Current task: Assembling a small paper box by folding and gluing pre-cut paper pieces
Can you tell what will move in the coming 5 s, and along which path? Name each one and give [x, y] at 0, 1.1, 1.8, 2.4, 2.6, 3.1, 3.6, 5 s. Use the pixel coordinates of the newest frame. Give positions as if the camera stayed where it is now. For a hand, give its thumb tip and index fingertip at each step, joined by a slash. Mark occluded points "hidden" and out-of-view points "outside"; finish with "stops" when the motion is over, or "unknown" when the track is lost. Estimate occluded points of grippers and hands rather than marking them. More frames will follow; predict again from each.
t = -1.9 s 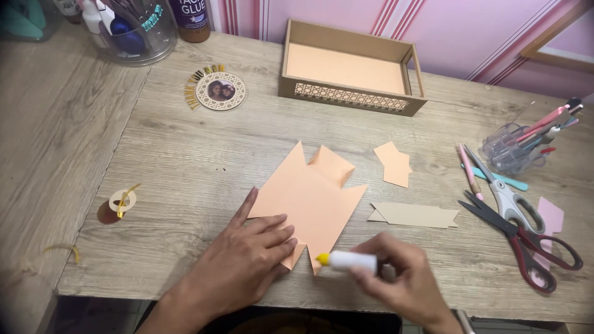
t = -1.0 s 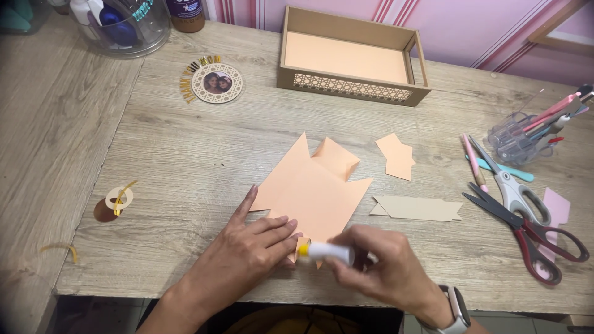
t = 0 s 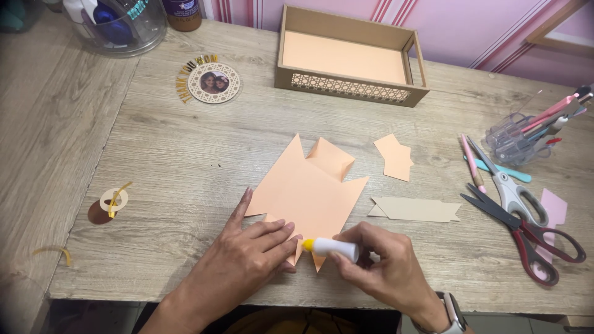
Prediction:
peach paper box cutout: [305, 199] [305, 200] [305, 201] [304, 200] [307, 197] [305, 194] [301, 187] [315, 185]
small white glue bottle with yellow tip: [332, 248] [331, 247] [333, 247] [383, 209] [568, 137] [526, 152] [534, 140] [534, 140]
left hand: [287, 259]/[299, 239] [291, 260]/[298, 240] [289, 262]/[299, 242] [290, 260]/[297, 245] [293, 256]/[295, 243] [292, 241]/[292, 239] [266, 233]/[284, 227] [318, 228]/[314, 221]
right hand: [333, 258]/[339, 250] [331, 254]/[338, 248] [334, 257]/[343, 249] [382, 227]/[389, 198] [564, 134]/[573, 138] [500, 145]/[533, 140] [321, 217]/[316, 220] [323, 223]/[325, 216]

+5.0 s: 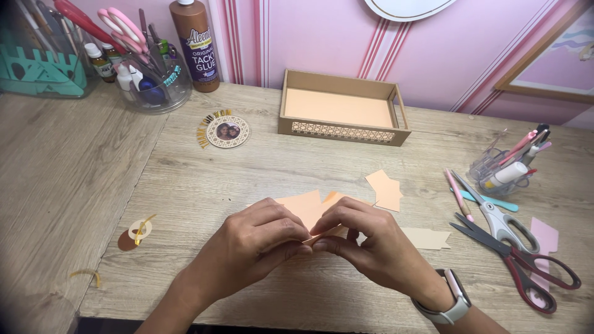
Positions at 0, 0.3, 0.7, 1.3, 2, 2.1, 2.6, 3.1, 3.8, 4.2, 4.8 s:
peach paper box cutout: [306, 211] [308, 209] [311, 208] [308, 199] [321, 159] [320, 159] [319, 165] [319, 162] [319, 160] [319, 170] [320, 174]
left hand: [308, 245]/[305, 239] [306, 244]/[307, 240] [309, 240]/[302, 235] [305, 222]/[303, 216] [315, 175]/[308, 174] [319, 172]/[317, 161] [331, 184]/[325, 138] [330, 178]/[328, 141] [328, 182]/[326, 136] [317, 176]/[313, 167] [319, 182]/[314, 173]
right hand: [314, 243]/[316, 237] [317, 241]/[320, 241] [314, 238]/[319, 235] [310, 228]/[314, 221] [319, 184]/[327, 178] [318, 180]/[326, 175] [327, 167]/[331, 157] [323, 169]/[330, 172] [326, 170]/[333, 169] [323, 181]/[329, 175] [321, 182]/[325, 176]

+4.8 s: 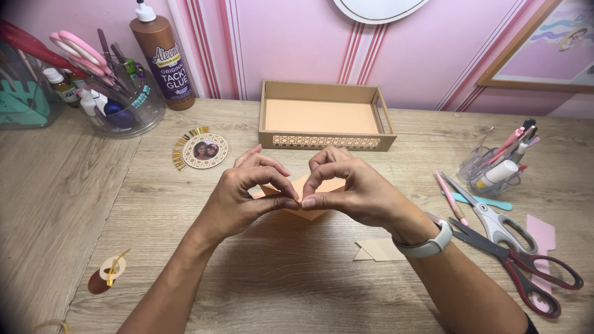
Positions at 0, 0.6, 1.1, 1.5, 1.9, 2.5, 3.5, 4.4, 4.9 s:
peach paper box cutout: [301, 196] [314, 188] [324, 181] [333, 208] [331, 210] [318, 224] [311, 234] stops
left hand: [300, 205]/[294, 195] [273, 185]/[266, 177] [239, 178]/[268, 155] [328, 210]/[322, 205] [326, 208]/[323, 204] [328, 209]/[327, 188] [330, 220]/[332, 204] [330, 219]/[328, 211] [326, 211]/[325, 211]
right hand: [301, 204]/[307, 198] [359, 209]/[354, 107] [367, 194]/[379, 153] [355, 222]/[387, 193] [344, 224]/[372, 177] [336, 228]/[347, 193] [329, 239]/[342, 195] [328, 242]/[337, 200] [322, 241]/[330, 200]

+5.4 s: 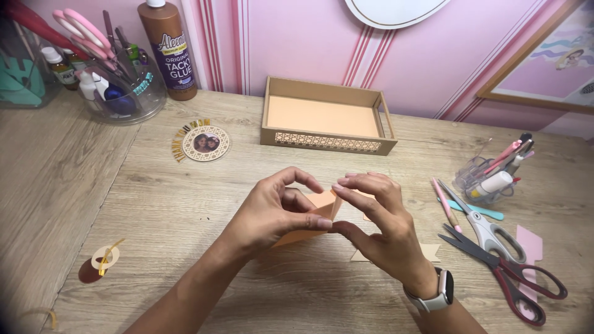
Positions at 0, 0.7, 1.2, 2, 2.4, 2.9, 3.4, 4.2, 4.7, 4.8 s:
peach paper box cutout: [311, 215] [319, 192] [345, 222] [338, 228] [339, 225] [339, 226] [338, 224] [336, 223] [334, 216] [334, 216]
left hand: [329, 226]/[315, 194] [325, 199]/[309, 181] [338, 245]/[330, 209] [341, 258]/[336, 212] [337, 248]/[330, 233] [344, 250]/[336, 241] [340, 241]/[334, 232] [338, 250]/[337, 207] [339, 243]/[334, 232] [340, 243]/[336, 226]
right hand: [332, 223]/[337, 191] [313, 227]/[367, 155] [363, 230]/[363, 204] [356, 232]/[360, 226] [355, 233]/[359, 226] [348, 237]/[353, 230] [347, 235]/[351, 227] stops

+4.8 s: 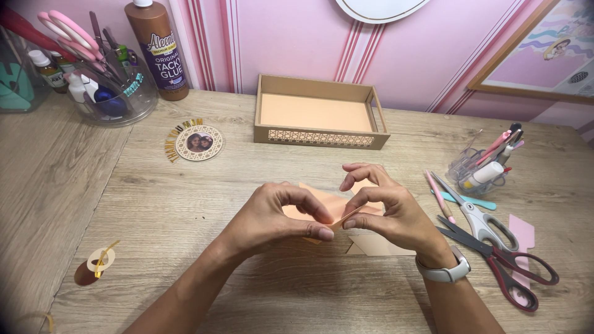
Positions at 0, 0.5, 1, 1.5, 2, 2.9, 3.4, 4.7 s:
peach paper box cutout: [328, 210] [314, 211] [327, 185] [306, 234] [302, 227] [296, 215] stops
small white glue bottle with yellow tip: [485, 173] [485, 173] [485, 173] [485, 173] [505, 166] [310, 256] [310, 252] [315, 246]
left hand: [333, 236]/[330, 219] [314, 221]/[313, 209] [313, 234]/[305, 192] [263, 249]/[270, 259] [271, 256]/[286, 255] [266, 249]/[287, 245] stops
right hand: [341, 224]/[343, 217] [339, 239]/[339, 173] [347, 205]/[345, 211] [380, 235]/[376, 232] [499, 166]/[516, 166] [310, 268]/[316, 257] [311, 264]/[317, 252] [318, 255]/[321, 245]

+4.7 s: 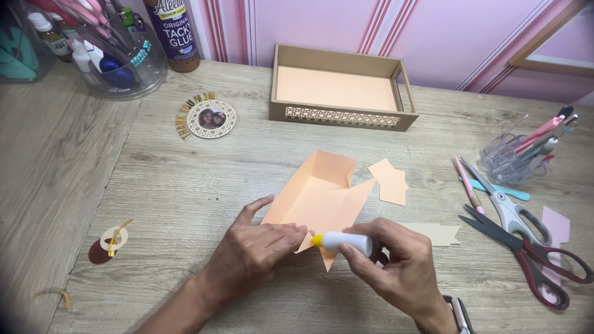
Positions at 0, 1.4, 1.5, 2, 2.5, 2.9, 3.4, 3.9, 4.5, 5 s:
peach paper box cutout: [317, 203] [317, 204] [318, 204] [316, 204] [316, 205] [316, 204] [328, 219] [311, 233] [288, 260] [282, 257]
small white glue bottle with yellow tip: [343, 242] [343, 246] [345, 245] [340, 246] [342, 242] [344, 238] [421, 177] [434, 200] [363, 244] [351, 248]
left hand: [285, 234]/[306, 233] [285, 234]/[305, 233] [284, 235]/[305, 234] [289, 234]/[306, 233] [283, 235]/[306, 234] [285, 234]/[306, 233] [313, 320]/[316, 249] [348, 193]/[357, 184] [335, 214]/[339, 211] [332, 216]/[338, 210]
right hand: [341, 248]/[344, 237] [340, 250]/[346, 243] [343, 249]/[348, 241] [336, 252]/[342, 242] [339, 246]/[343, 237] [339, 242]/[345, 233] [434, 180]/[412, 181] [434, 204]/[424, 178] [362, 245]/[366, 229] [358, 251]/[356, 234]

